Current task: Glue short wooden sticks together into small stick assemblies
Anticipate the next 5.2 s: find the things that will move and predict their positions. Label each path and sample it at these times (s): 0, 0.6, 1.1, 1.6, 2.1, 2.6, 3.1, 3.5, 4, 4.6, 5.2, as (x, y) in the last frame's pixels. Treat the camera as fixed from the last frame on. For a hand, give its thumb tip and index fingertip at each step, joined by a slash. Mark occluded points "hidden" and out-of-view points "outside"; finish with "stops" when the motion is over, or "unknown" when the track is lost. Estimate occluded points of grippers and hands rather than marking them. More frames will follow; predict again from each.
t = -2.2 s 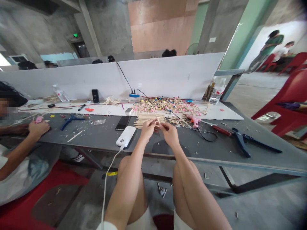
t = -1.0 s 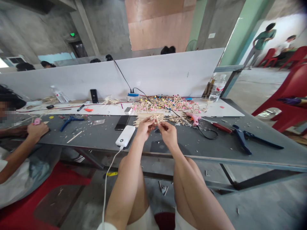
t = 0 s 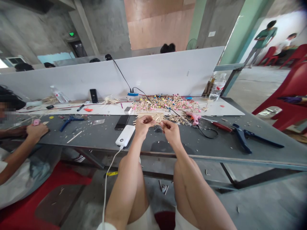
small wooden stick assembly: (157, 120) (173, 128) stops
small plastic bag of black clay: (158, 130) (159, 129) (159, 124) (156, 124) (152, 125) (151, 127) (151, 132) (150, 134) (149, 135) stops
left hand: (157, 122)/(153, 119) (160, 133)/(163, 125) (160, 129)/(162, 121) (153, 128)/(159, 119) (148, 127)/(155, 120) (145, 129)/(154, 120) (150, 132)/(151, 135) (153, 132)/(152, 134) (151, 134)/(151, 135) (153, 131)/(151, 135) (154, 132)/(151, 135)
right hand: (160, 123)/(159, 126) (177, 130)/(177, 131) (173, 120)/(171, 126) (162, 123)/(160, 125) (159, 125)/(157, 127) (156, 129)/(154, 131) (153, 131)/(151, 134) (153, 131)/(152, 129) (149, 132)/(148, 132) (152, 133)/(150, 135) (151, 134)/(150, 134)

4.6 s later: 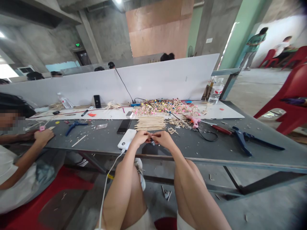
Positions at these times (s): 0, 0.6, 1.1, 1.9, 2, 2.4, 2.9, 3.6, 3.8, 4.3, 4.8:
left hand: (154, 135)/(151, 138) (155, 135)/(152, 138) (155, 136)/(153, 138) (153, 136)/(153, 138) (153, 135)/(153, 138) (155, 135)/(153, 139) (155, 135)/(154, 138) (155, 135)/(153, 141) (155, 135)/(151, 142) (151, 136)/(150, 140) (148, 135)/(145, 140)

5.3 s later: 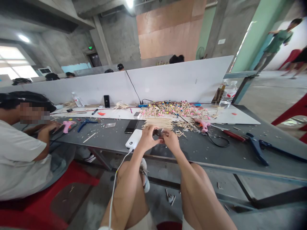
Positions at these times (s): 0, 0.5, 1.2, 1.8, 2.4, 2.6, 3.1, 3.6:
small plastic bag of black clay: (158, 133) (156, 134) (154, 136) (151, 136) (155, 134) (155, 135) (150, 136) (147, 137)
small lump of black clay: hidden hidden hidden hidden hidden hidden (174, 127) (164, 128)
left hand: (159, 139)/(159, 131) (158, 137)/(160, 130) (157, 139)/(159, 131) (157, 138)/(156, 138) (160, 138)/(159, 130) (160, 138)/(159, 130) (151, 138)/(150, 135) (165, 128)/(165, 129)
right hand: (163, 135)/(159, 133) (159, 134)/(159, 134) (157, 135)/(158, 138) (157, 137)/(156, 135) (161, 135)/(159, 133) (160, 135)/(161, 138) (173, 125)/(173, 128) (165, 130)/(163, 129)

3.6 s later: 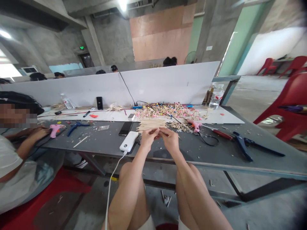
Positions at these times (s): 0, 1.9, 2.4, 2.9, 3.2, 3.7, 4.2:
left hand: (160, 129)/(160, 130) (157, 122)/(160, 122) unknown
right hand: (160, 131)/(157, 130) (160, 131)/(157, 129) (161, 129)/(166, 117) (164, 131)/(168, 116) (162, 133)/(165, 117) (155, 142)/(157, 123) (151, 142)/(151, 125)

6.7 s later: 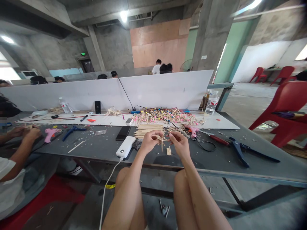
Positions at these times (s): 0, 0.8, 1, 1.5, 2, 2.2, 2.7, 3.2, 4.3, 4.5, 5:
small wooden stick assembly: (162, 141) (162, 143) (162, 143) (159, 145) (159, 146) (159, 146) (159, 146) (157, 142) (160, 147) (160, 147) (157, 140)
small lump of black clay: (169, 134) (164, 136) (163, 136) (160, 138) hidden hidden hidden hidden (163, 139) (163, 138) (164, 135)
left hand: (162, 141)/(163, 135) (162, 142)/(164, 133) (162, 143)/(164, 134) (161, 143)/(163, 134) (159, 144)/(164, 133) (160, 144)/(164, 134) (158, 144)/(163, 134) (158, 141)/(162, 133) (161, 147)/(165, 137) (161, 147)/(164, 135) (158, 140)/(160, 131)
right hand: (169, 134)/(168, 134) (165, 138)/(164, 135) (164, 138)/(162, 136) (162, 140)/(161, 138) (162, 137)/(160, 137) (161, 138)/(160, 137) (162, 137)/(160, 138) (160, 140)/(160, 138) (164, 140)/(163, 140) (164, 138)/(163, 138) (165, 136)/(164, 134)

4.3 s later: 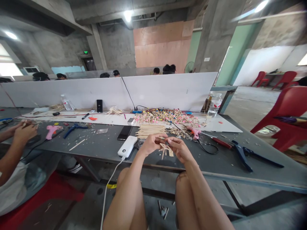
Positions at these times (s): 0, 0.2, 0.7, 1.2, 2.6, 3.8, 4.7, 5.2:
small wooden stick assembly: (164, 148) (164, 148) (161, 141) (162, 141) (166, 148) (163, 143) (166, 147) (166, 148)
left hand: (165, 148)/(169, 138) (164, 148)/(168, 136) (161, 140)/(164, 132) (161, 140)/(165, 132) (168, 149)/(169, 135) (162, 141)/(167, 131) (169, 146)/(167, 132) (169, 148)/(169, 136)

